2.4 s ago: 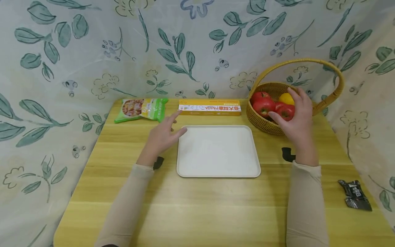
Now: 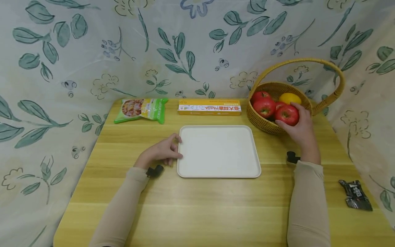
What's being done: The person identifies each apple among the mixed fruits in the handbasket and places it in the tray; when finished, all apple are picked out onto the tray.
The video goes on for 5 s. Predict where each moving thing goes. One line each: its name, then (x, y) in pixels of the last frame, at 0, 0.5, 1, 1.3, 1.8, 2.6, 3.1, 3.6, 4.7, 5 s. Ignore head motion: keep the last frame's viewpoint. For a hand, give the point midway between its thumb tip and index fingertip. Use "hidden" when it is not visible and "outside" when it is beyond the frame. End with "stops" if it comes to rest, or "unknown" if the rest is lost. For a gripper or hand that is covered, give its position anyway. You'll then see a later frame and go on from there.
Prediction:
red apple: (287, 115) (294, 109) (253, 114) (227, 126) (202, 133) (197, 133) stops
right hand: (289, 111) (297, 102) (256, 109) (229, 121) (201, 131) (197, 128) (230, 106) (266, 98) (266, 105) (266, 105)

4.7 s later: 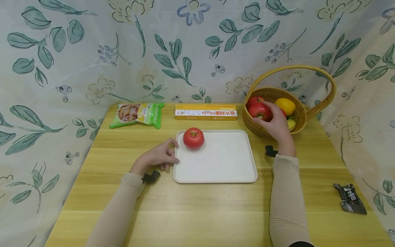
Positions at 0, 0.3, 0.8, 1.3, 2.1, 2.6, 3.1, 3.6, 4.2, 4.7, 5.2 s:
red apple: (260, 113) (259, 112) (259, 113) (259, 113) (260, 112) (263, 110) (262, 106) (249, 111) (232, 137) stops
right hand: (262, 109) (261, 109) (261, 108) (262, 108) (264, 106) (268, 103) (270, 99) (257, 104) (235, 130) (234, 131) (239, 135)

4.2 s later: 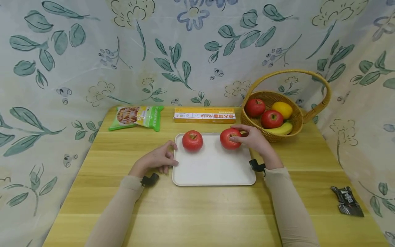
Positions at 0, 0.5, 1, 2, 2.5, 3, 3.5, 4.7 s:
red apple: (272, 120) (272, 120) (272, 120) (272, 120) (272, 120) (271, 120) (270, 120) (263, 115)
right hand: (234, 132) (233, 133) (238, 138) (280, 112) (277, 113) (275, 116) (274, 116) (267, 111)

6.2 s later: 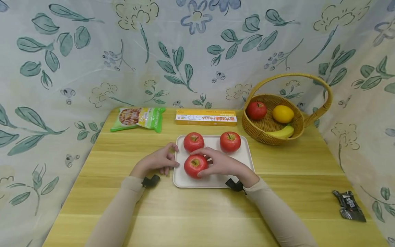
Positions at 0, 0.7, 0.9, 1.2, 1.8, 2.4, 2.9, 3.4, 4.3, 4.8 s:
right hand: (197, 165) (196, 170) (199, 166) (216, 146) (271, 104) (269, 98) (264, 103) (262, 105) stops

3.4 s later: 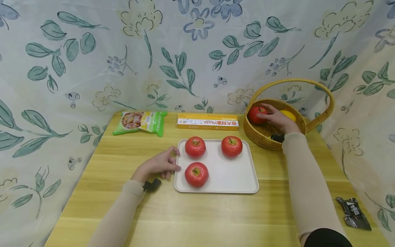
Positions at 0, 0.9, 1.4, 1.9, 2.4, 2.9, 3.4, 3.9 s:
red apple: (257, 115) (258, 115) (258, 115) (262, 110) (266, 113) (255, 129) (233, 166) hidden
right hand: (264, 109) (263, 110) (263, 110) (266, 104) (271, 107) (260, 126) (238, 163) unknown

